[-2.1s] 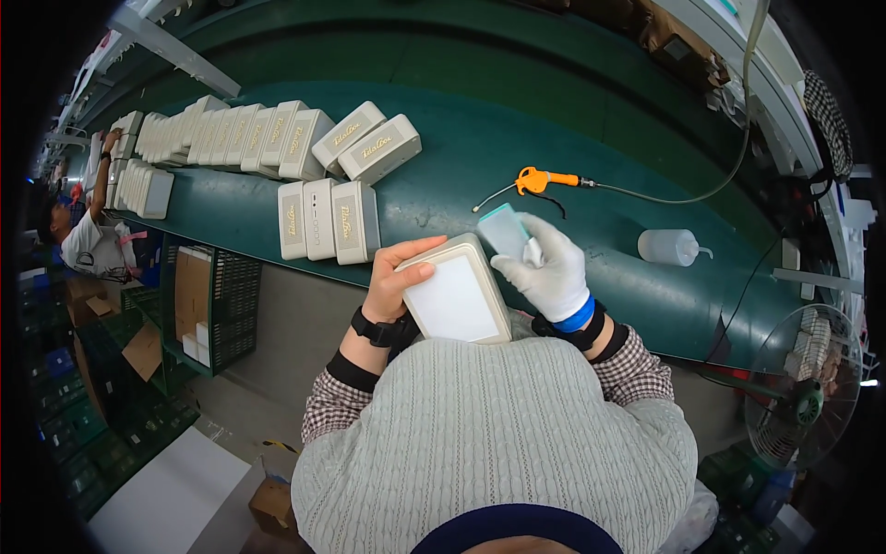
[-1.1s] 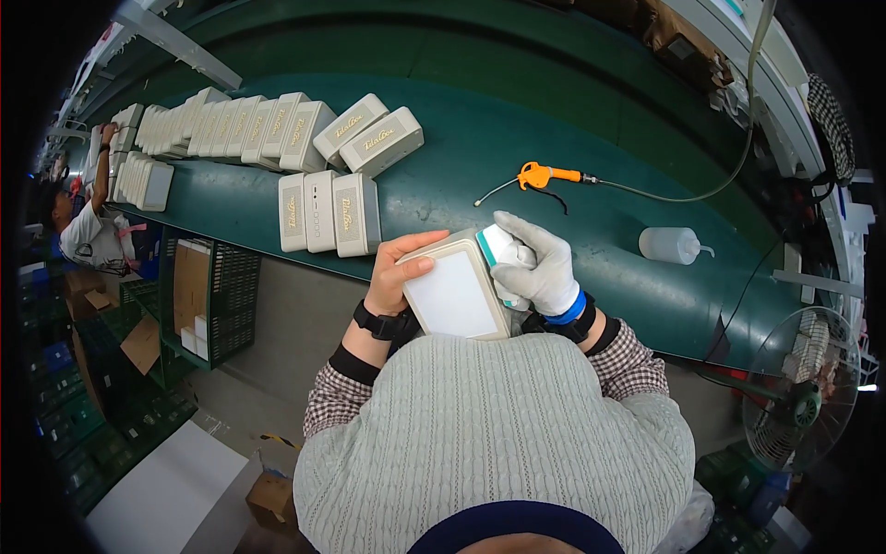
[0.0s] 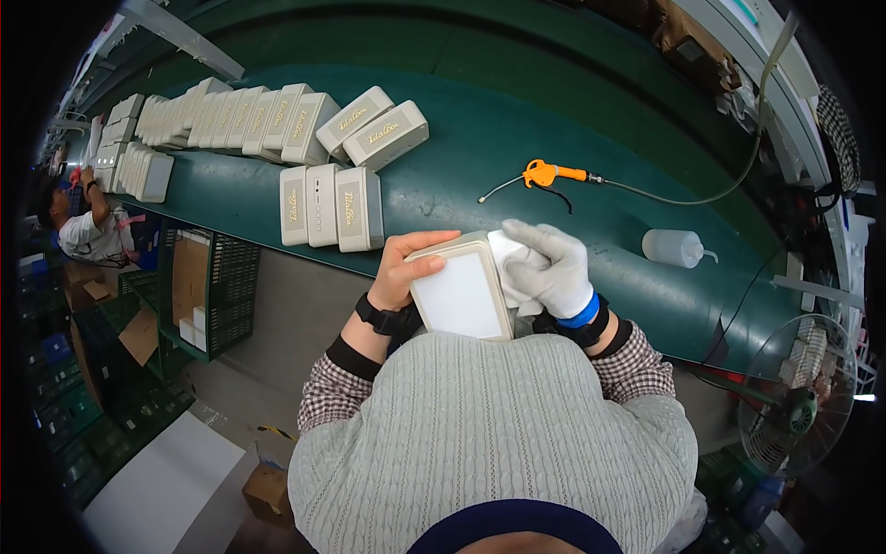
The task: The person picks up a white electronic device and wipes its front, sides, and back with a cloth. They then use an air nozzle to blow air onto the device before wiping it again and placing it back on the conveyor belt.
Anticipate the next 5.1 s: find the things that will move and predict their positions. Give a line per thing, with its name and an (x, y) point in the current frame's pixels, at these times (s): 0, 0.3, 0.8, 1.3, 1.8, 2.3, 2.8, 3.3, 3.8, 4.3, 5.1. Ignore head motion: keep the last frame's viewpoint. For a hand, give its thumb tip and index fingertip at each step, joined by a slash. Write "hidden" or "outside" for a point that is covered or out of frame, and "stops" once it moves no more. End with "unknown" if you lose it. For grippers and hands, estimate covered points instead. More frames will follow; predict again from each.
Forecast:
white and teal buffing block: (507, 263) (502, 261) (502, 259) (503, 253) (506, 258) (503, 245) (508, 251) (521, 245) (500, 231) (494, 224) (503, 238)
white wiping cloth: (523, 288) (518, 282) (522, 281) (522, 278) (524, 282) (525, 273) (528, 275) (541, 269) (523, 258) (520, 249) (523, 267)
right hand: (511, 275)/(501, 235) (503, 262)/(503, 215) (504, 263)/(498, 210) (501, 259)/(493, 204) (503, 256)/(497, 209) (502, 244)/(494, 198) (507, 247)/(499, 204) (519, 237)/(511, 196) (496, 232)/(488, 191) (491, 213)/(482, 175) (500, 226)/(496, 188)

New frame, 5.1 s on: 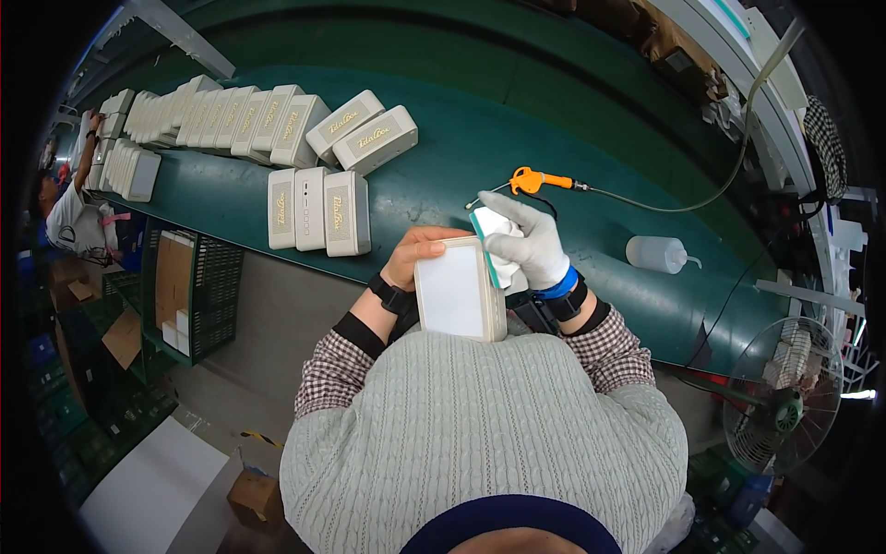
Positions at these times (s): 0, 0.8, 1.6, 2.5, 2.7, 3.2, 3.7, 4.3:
white and teal buffing block: (491, 244) (495, 206) (496, 227) (501, 226) (504, 215) (500, 232) (505, 228) (502, 209)
white wiping cloth: (511, 273) (513, 236) (517, 254) (519, 258) (520, 250) (514, 263) (515, 265) (507, 236)
left hand: (439, 248)/(469, 238) (450, 253)/(481, 243) (448, 246)/(481, 240) (445, 247)/(481, 244) (445, 245)/(481, 241) (449, 243)/(481, 242) (451, 249)/(482, 247) (457, 253)/(487, 248)
right hand: (490, 232)/(485, 194) (481, 206)/(484, 172) (487, 216)/(487, 177) (487, 223)/(492, 188) (488, 206)/(495, 176) (486, 229)/(493, 191) (487, 224)/(498, 188) (490, 200)/(503, 170)

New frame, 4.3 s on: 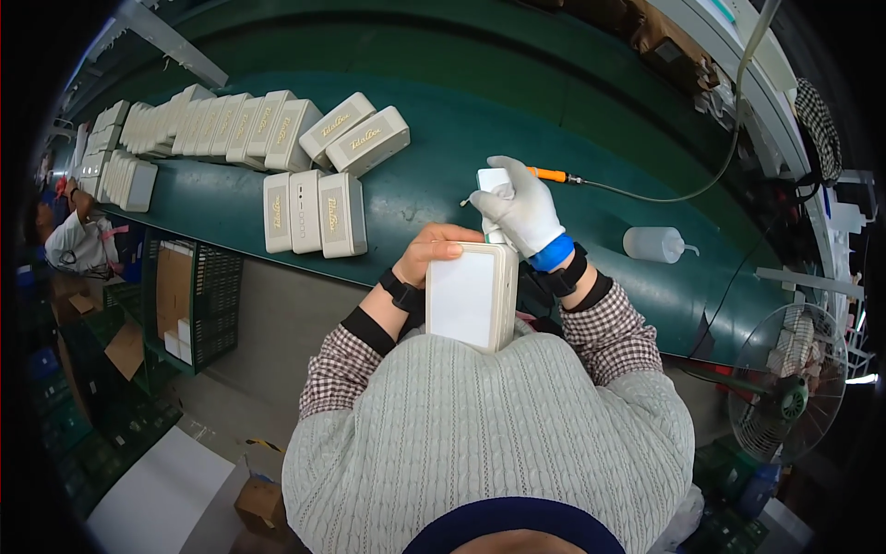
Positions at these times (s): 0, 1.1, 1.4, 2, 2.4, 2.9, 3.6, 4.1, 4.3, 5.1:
white and teal buffing block: (494, 204) (489, 235) (492, 217) (498, 224) (504, 228) (512, 221) (503, 217) (502, 233) (494, 217) (508, 209)
white wiping cloth: (501, 230) (507, 271) (509, 254) (513, 261) (515, 262) (527, 256) (516, 244) (520, 270) (510, 241) (521, 239)
right hand: (482, 195)/(494, 165) (475, 225)/(484, 191) (478, 212)/(487, 178) (486, 219)/(496, 185) (494, 221)/(503, 188) (502, 207)/(505, 181) (492, 209)/(497, 181) (496, 217)/(502, 187) (486, 212)/(493, 180) (494, 198)/(500, 176)

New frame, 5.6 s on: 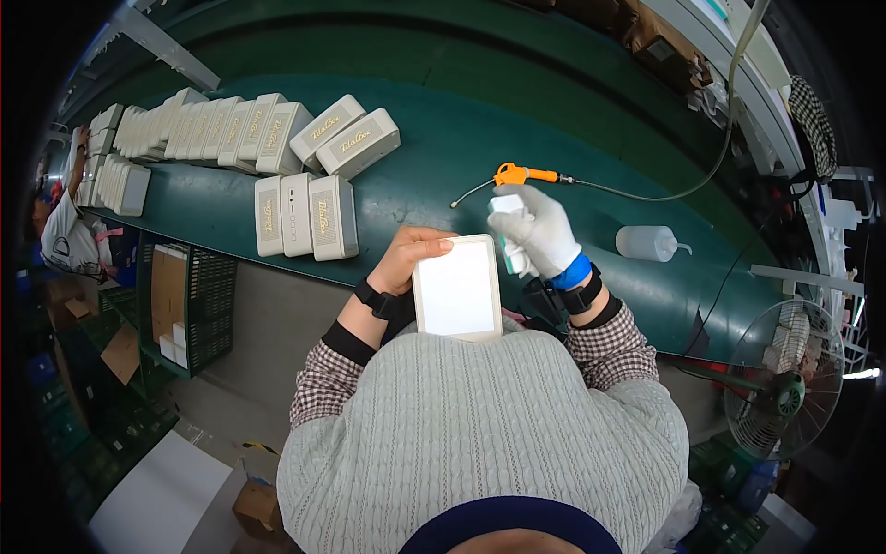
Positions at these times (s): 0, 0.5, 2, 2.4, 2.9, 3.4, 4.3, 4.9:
white electronic device with screen: (457, 288) (451, 290) (441, 269) (445, 272) (462, 255) (464, 249) (421, 205) (412, 201)
white and teal buffing block: (509, 233) (529, 212) (567, 251) stops
white wiping cloth: (523, 262) (530, 233) (504, 285) (504, 288) (513, 274) (515, 269) (476, 254) (468, 261)
left hand: (449, 245)/(462, 244) (439, 249)/(455, 241) (417, 246)/(426, 218) (419, 241)/(429, 220) (402, 230)/(421, 206) (420, 237)/(422, 202) (446, 240)/(375, 174) (444, 238)/(376, 166)
right hand: (492, 218)/(495, 195) (516, 198)/(522, 189) (466, 275)/(465, 241) (466, 272)/(464, 247) (486, 235)/(469, 241) (491, 225)/(470, 232) (464, 200)/(437, 205) (455, 198)/(423, 210)

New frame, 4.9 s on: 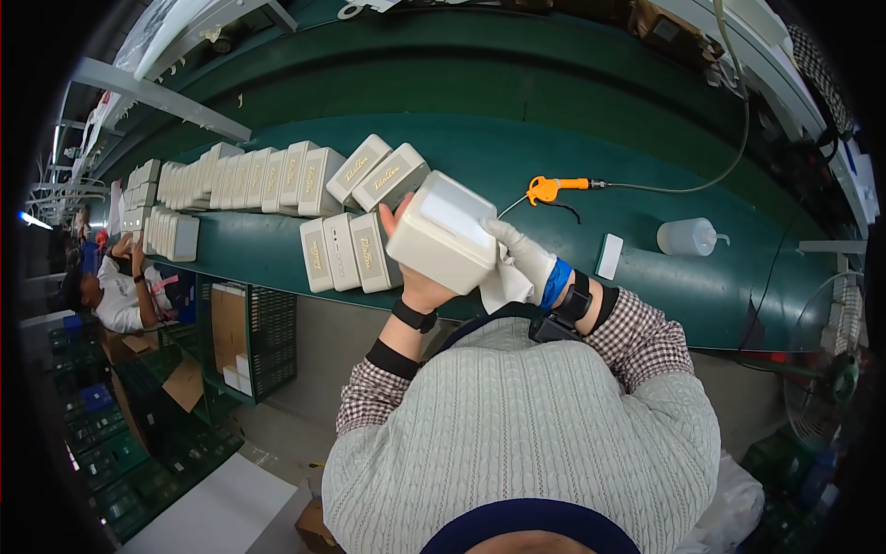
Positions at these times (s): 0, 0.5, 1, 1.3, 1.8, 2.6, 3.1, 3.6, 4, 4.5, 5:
white electronic device with screen: (443, 233) (417, 253) (374, 273) (363, 278) (321, 262) (385, 276) (400, 254) (398, 242) (380, 238) (396, 246) (439, 274)
white wiping cloth: (504, 283) (571, 216) hidden hidden hidden hidden (564, 218) (416, 250) (391, 269) (399, 246) (382, 178)
orange air blow gun: (551, 188) (548, 190) (544, 180) (503, 167) (496, 213) (544, 195) stops
left hand: (478, 264)/(404, 205) (373, 257)/(406, 226) (335, 286)/(376, 240) (323, 288)/(370, 239) (300, 272)/(314, 234) (399, 285)/(365, 236) (382, 261)/(403, 225) (360, 258)/(394, 216) (359, 258)/(393, 215) (363, 259)/(401, 211) (395, 275)/(435, 238)
right hand: (482, 225)/(457, 238) (565, 213)/(569, 180) (566, 201)/(558, 174) (527, 194)/(519, 165) (521, 219)/(511, 192) (559, 216)/(560, 192) (561, 200)/(558, 193) (428, 324)/(389, 277) (429, 322)/(392, 280) (428, 303)/(398, 275) (405, 265)/(387, 205)

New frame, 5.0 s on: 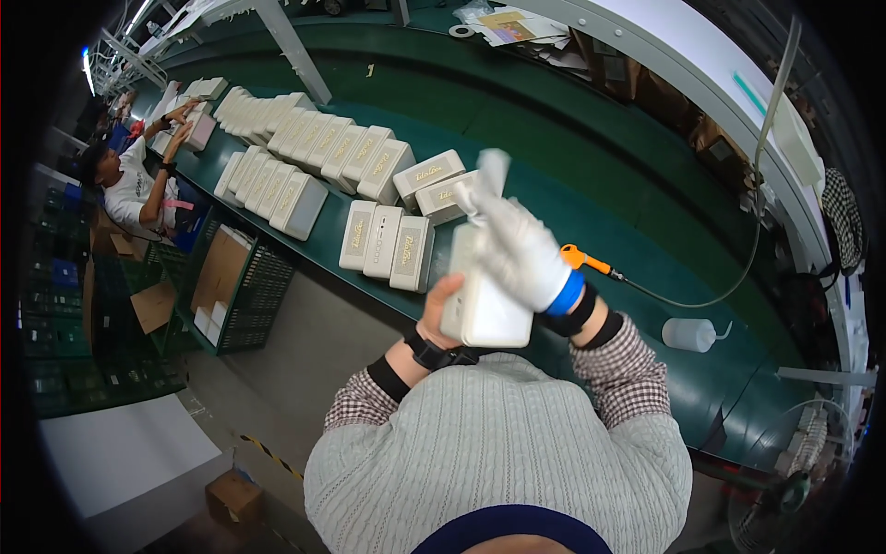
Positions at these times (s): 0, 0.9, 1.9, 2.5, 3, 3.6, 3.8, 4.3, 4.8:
white electronic device with screen: (489, 287) (468, 240) (516, 242) (507, 251) (635, 181) (649, 184) (657, 191) stops
white wiping cloth: (483, 184) (476, 277) (553, 229) (548, 234) (631, 208) (661, 218) (616, 239) (563, 268) (562, 285)
white electronic device with gold lettering: (447, 198) (447, 198) (447, 198) (447, 198) (447, 198) (459, 202) (467, 211) (532, 218) (535, 233)
left hand: (445, 274)/(488, 257) (442, 230)/(474, 216) (512, 290)/(457, 215) (476, 239)/(453, 189) (452, 233)/(427, 199) (445, 217)/(441, 188) (450, 222)/(453, 196) (503, 212)/(499, 210) (483, 209)/(498, 225)
right hand: (475, 264)/(473, 209) (474, 278)/(459, 261) (542, 234)/(534, 224) (510, 281)/(521, 247) (633, 197)/(644, 202) (660, 194)/(666, 201) (617, 205)/(624, 199) (553, 225)/(546, 210) (568, 228)/(549, 222)

